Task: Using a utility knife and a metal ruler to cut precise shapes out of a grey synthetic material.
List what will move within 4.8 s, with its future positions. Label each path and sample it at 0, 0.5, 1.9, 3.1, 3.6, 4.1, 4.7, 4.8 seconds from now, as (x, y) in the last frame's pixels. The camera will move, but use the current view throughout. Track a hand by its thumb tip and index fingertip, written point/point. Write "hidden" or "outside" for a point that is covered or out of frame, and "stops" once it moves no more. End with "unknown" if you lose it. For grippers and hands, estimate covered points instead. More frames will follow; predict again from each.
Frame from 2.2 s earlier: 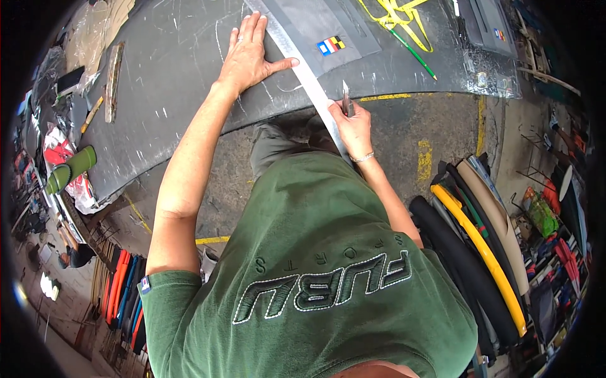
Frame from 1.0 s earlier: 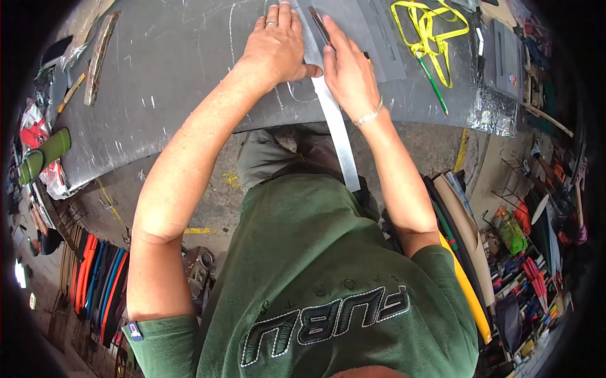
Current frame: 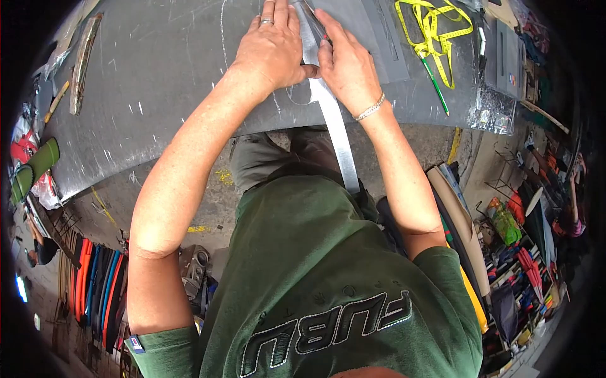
utility knife: (317, 25) (317, 24) (334, 75) (412, 119) (338, 59) hidden hidden hidden
right hand: (328, 44)/(323, 11) (328, 44)/(323, 11) (347, 98)/(341, 61) (397, 118)/(402, 100) outside outside/(319, 4) outside/(312, 3) outside/(309, 3)

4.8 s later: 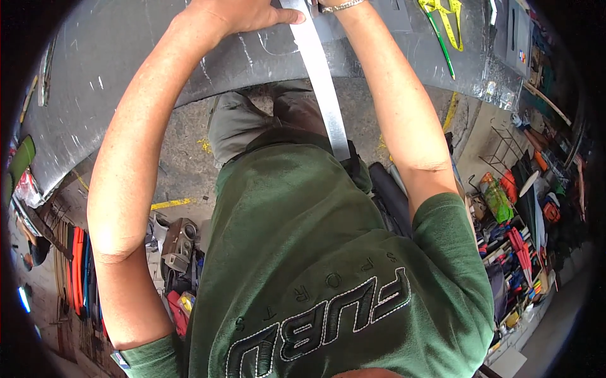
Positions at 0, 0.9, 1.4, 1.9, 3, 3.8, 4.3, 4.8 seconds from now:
long metal ruler: (313, 40) (313, 42) (315, 38) (293, 10) outside (294, 3) (286, 11) (286, 17)
utility knife: hidden (318, 10) outside outside (395, 112) (312, 109) (309, 99) (316, 90)
grey synthetic panel with flag patch: (331, 24) (331, 24) (331, 24) (331, 24) outside outside stops
right hand: outside outside outside outside (385, 107)/(395, 113) (306, 110)/(318, 117) (294, 92)/(306, 86) (299, 81)/(295, 91)

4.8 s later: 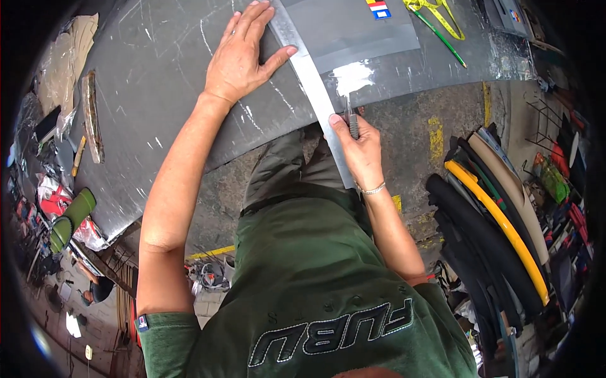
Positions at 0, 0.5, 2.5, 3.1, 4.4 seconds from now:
left hand: (295, 53)/(273, 9) (306, 61)/(287, 4) (301, 63)/(278, 10) (301, 63)/(277, 11) (270, 41)/(273, 11)

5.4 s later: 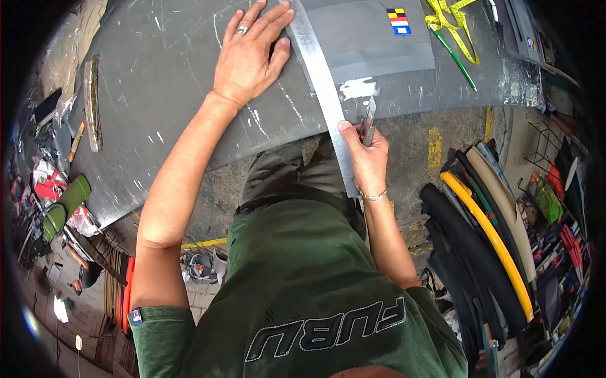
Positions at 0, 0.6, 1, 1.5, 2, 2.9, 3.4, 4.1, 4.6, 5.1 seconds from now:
long metal ruler: (320, 74) (315, 73) (315, 74) (317, 75) (319, 72) (325, 92) stops
utility knife: (368, 128) (367, 127) (366, 127) (364, 123) (363, 112) (349, 97) (346, 98) (341, 95) (344, 98) (435, 120)
right hand: (345, 124)/(350, 138) (341, 124)/(347, 138) (341, 125)/(347, 138) (343, 121)/(348, 132) (344, 116)/(346, 124) (360, 120)/(361, 83) (356, 121)/(353, 84) (356, 122)/(352, 81) (359, 127)/(351, 84) (479, 120)/(426, 77)

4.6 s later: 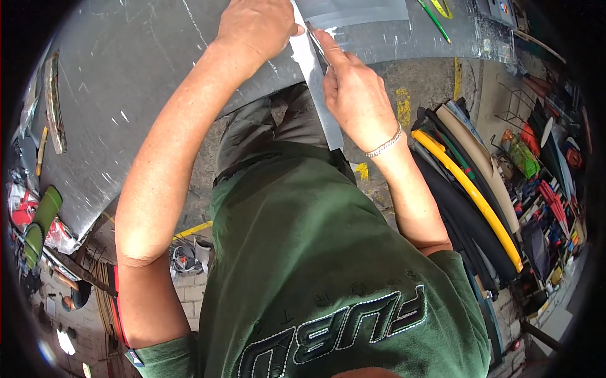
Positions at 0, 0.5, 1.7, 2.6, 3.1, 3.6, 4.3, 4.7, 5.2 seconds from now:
long metal ruler: (301, 46) (301, 45) hidden (303, 48) (295, 33) (287, 21) (275, 13) outside (431, 29)
utility knife: (319, 47) (420, 56) hidden hidden hidden outside (367, 104) (326, 87) (426, 135)
grey synthetic panel with flag patch: (350, 9) (350, 9) (350, 9) (350, 9) (350, 9) (350, 9) outside outside (282, 1)
right hand: (336, 75)/(325, 33) (464, 55)/(408, 18) outside outside outside outside (352, 112)/(358, 101) (324, 91)/(335, 87) (420, 125)/(417, 132)

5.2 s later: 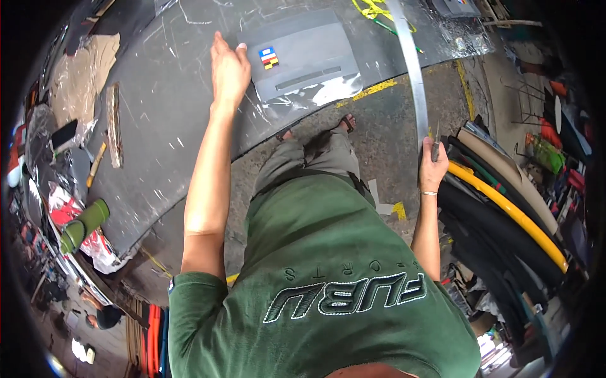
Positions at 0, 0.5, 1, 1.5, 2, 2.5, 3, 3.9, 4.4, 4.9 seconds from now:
long metal ruler: (410, 52) (335, 57) (296, 57) stops
utility knife: (436, 147) (372, 126) (343, 121) (328, 113) (326, 111) (327, 115) (326, 116) (331, 122) stops
grey synthetic panel with flag patch: (298, 55) (338, 55) stops
left hand: (251, 41)/(230, 31) (317, 61)/(285, 35) (292, 59)/(275, 25) (292, 60)/(275, 23) (293, 55)/(275, 22) (291, 60)/(274, 23) (291, 62)/(273, 23) (298, 63)/(277, 27) (299, 64)/(278, 27) unknown
right hand: (428, 139)/(428, 148) (356, 118)/(357, 125) (334, 123)/(346, 113) (327, 122)/(333, 96) (327, 122)/(331, 97) (327, 127)/(332, 98) (329, 127)/(331, 99) (334, 130)/(334, 102) unknown

